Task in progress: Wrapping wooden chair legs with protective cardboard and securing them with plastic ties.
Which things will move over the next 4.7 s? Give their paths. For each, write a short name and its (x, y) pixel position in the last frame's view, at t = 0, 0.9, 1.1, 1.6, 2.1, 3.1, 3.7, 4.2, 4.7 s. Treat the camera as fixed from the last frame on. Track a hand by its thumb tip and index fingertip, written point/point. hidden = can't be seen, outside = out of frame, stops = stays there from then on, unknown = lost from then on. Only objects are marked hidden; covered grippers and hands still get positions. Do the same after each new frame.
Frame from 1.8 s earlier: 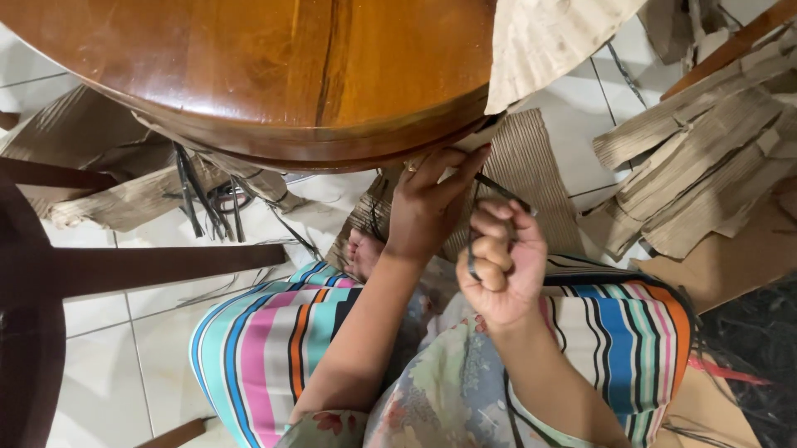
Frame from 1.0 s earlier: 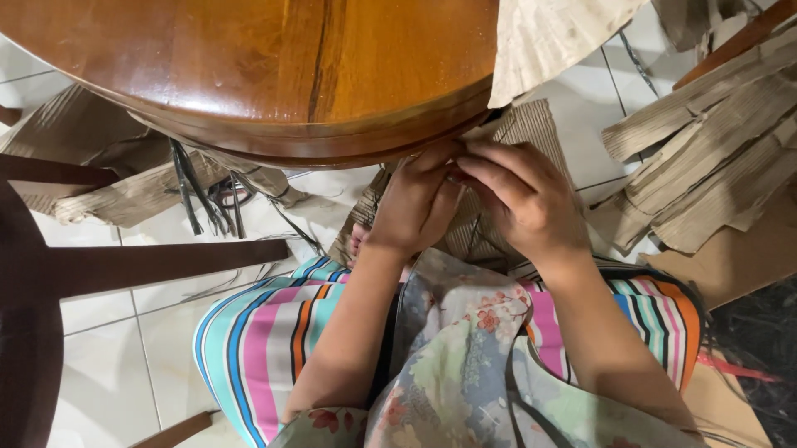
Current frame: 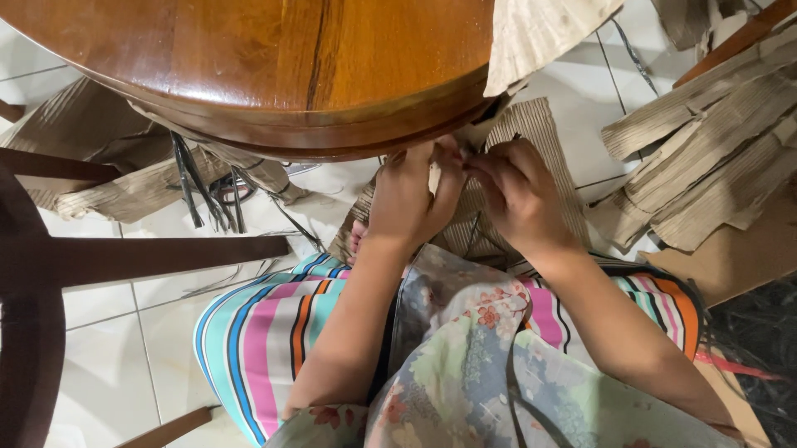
black plastic tie: (462, 154) (461, 170) (457, 162) (451, 155) (451, 144) (457, 170) (471, 164) (466, 158) (463, 158)
left hand: (451, 156)/(454, 149) (430, 180)/(440, 170) (390, 163)/(396, 156) (414, 132)/(411, 134) (380, 134)/(373, 134) (457, 154)/(460, 158) (461, 154)/(468, 148) (461, 151)/(462, 150) (438, 172)/(449, 146)
right hand: (474, 167)/(471, 159) (478, 177)/(473, 176) (505, 158)/(493, 162) (468, 203)/(470, 219) (478, 139)/(495, 153) (472, 147)/(474, 161) (429, 195)/(441, 209) (479, 155)/(473, 154) (475, 159)/(457, 162)

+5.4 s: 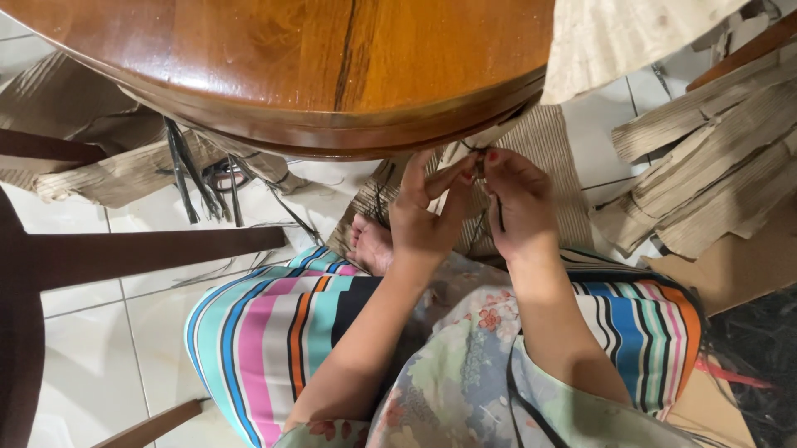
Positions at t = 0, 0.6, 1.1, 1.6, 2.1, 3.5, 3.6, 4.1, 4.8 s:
black plastic tie: hidden hidden hidden hidden (475, 217) (438, 222) (427, 216) (438, 220) (494, 189)
left hand: (460, 186)/(437, 141) (441, 152)/(427, 152) (421, 165)/(414, 167) (477, 277)/(487, 274) (476, 287)/(480, 277) (441, 220)/(444, 225) (430, 210)/(438, 211) (442, 217)/(448, 228) (404, 203)/(411, 194)
right hand: (490, 154)/(485, 159) (512, 157)/(501, 158) (516, 176)/(503, 165) (483, 218)/(493, 220) (477, 203)/(478, 204) (476, 230)/(475, 218) (511, 216)/(507, 211) (457, 240)/(463, 210) (567, 206)/(565, 197)

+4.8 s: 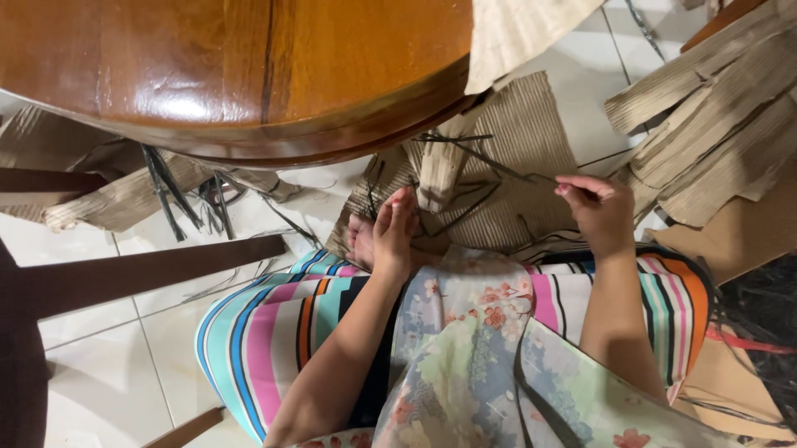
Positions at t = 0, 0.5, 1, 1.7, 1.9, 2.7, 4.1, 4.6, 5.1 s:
black plastic tie: (486, 177) (492, 139) (448, 142) (444, 182) (443, 192) (436, 208) (441, 207) (434, 209) (431, 205)
left hand: (397, 200)/(404, 190) (387, 205)/(396, 194) (395, 187)/(383, 170) (418, 185)/(419, 178) (405, 214)/(407, 204) (439, 224)/(441, 207) (442, 224)/(445, 224) (409, 212)/(419, 214) (402, 192)/(410, 196)
right hand: (561, 186)/(558, 178) (587, 165)/(587, 153) (498, 158)/(497, 149) (472, 169)/(467, 161) (476, 182)/(472, 180) (432, 234)/(430, 217) (444, 225)/(441, 218) (454, 224)/(453, 223) (439, 241)/(451, 246)

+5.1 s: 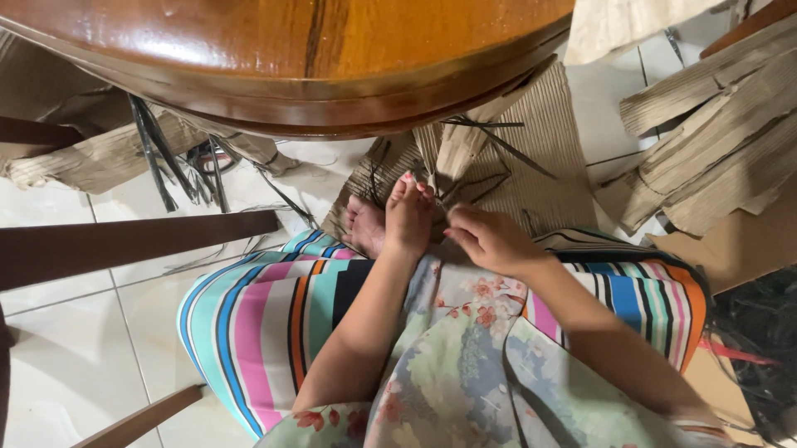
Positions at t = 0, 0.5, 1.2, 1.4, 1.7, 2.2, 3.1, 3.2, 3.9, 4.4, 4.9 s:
black plastic tie: (440, 192) (448, 177) (456, 174) (461, 172) (467, 177) (458, 177) stops
left hand: (408, 175)/(416, 180) (395, 173)/(400, 180) (444, 181)/(444, 182) (459, 181)/(457, 176) (464, 180)/(458, 173) (466, 179)/(459, 173) (457, 180)/(459, 177) (464, 178)/(461, 177) (456, 178)/(457, 180) (455, 179)/(457, 180) (456, 186)/(459, 191)
right hand: (447, 230)/(460, 236) (483, 174)/(483, 177) (482, 179)/(483, 173) (484, 181)/(486, 185) (486, 204)/(491, 212) (488, 198)/(480, 194) (458, 188)/(462, 183) (464, 194)/(468, 183) (464, 193)/(464, 188) (472, 189)/(469, 180) (461, 187)/(463, 181)

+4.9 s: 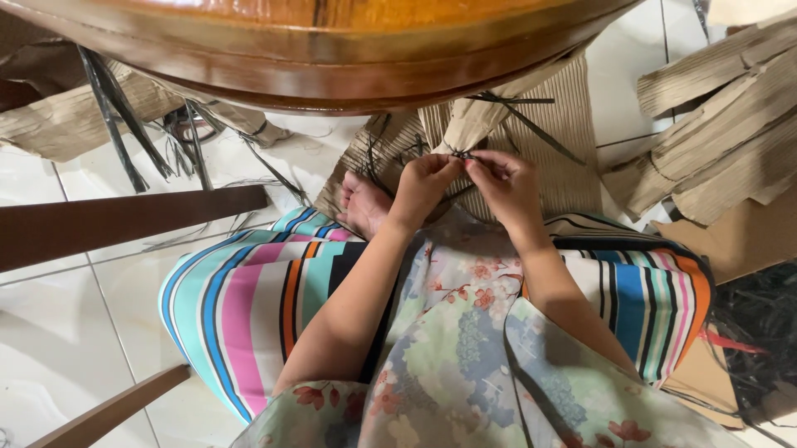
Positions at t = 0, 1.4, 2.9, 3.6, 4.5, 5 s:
round-seat wooden chair: (334, 30) (334, 30) (334, 30) outside hidden outside
black plastic tie: (461, 154) (461, 153) (465, 159) (512, 230) hidden hidden
left hand: (461, 161)/(464, 166) (436, 166)/(432, 158) (438, 201)/(444, 192) (462, 224)/(366, 150) (486, 268)/(326, 266) (489, 218)/(306, 239)
right hand: (468, 162)/(470, 155) (484, 157)/(482, 153) (505, 172)/(506, 166) (481, 109)/(497, 51) (639, 81)/(641, 79) outside

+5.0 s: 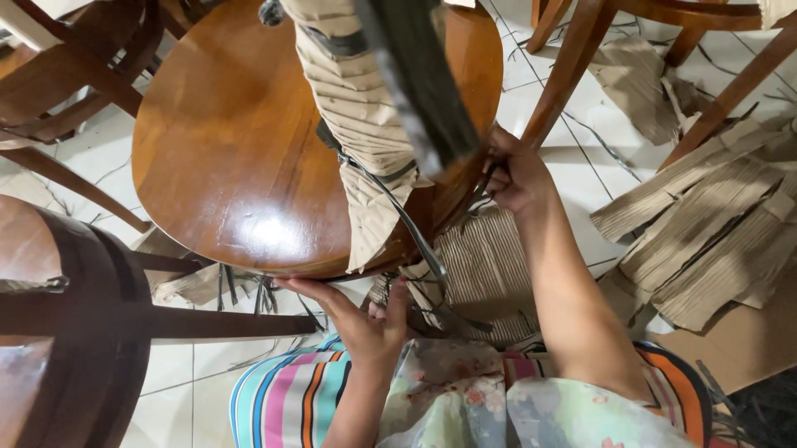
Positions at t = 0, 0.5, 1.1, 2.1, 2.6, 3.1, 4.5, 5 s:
round-seat wooden chair: (311, 139) (331, 136) (403, 97) (395, 106) (394, 107) (411, 119) (392, 110) (386, 125)
flat corrugated cardboard sheet: (481, 269) (481, 269) (481, 269) (481, 269) (481, 269) (481, 269) (456, 274) (462, 289)
left hand: (399, 284)/(299, 284) (396, 284)/(279, 279) (395, 275)/(272, 229) (377, 297)/(306, 275) (384, 297)/(331, 256) (374, 284)/(322, 244) (484, 338)/(475, 288) (495, 344)/(501, 333)
right hand: (491, 124)/(492, 141) (508, 152)/(509, 167) (543, 190)/(537, 207) (520, 232)/(526, 221) (514, 208)/(527, 186) (508, 245)/(527, 224) (465, 210)/(497, 209) (453, 230)/(484, 237)

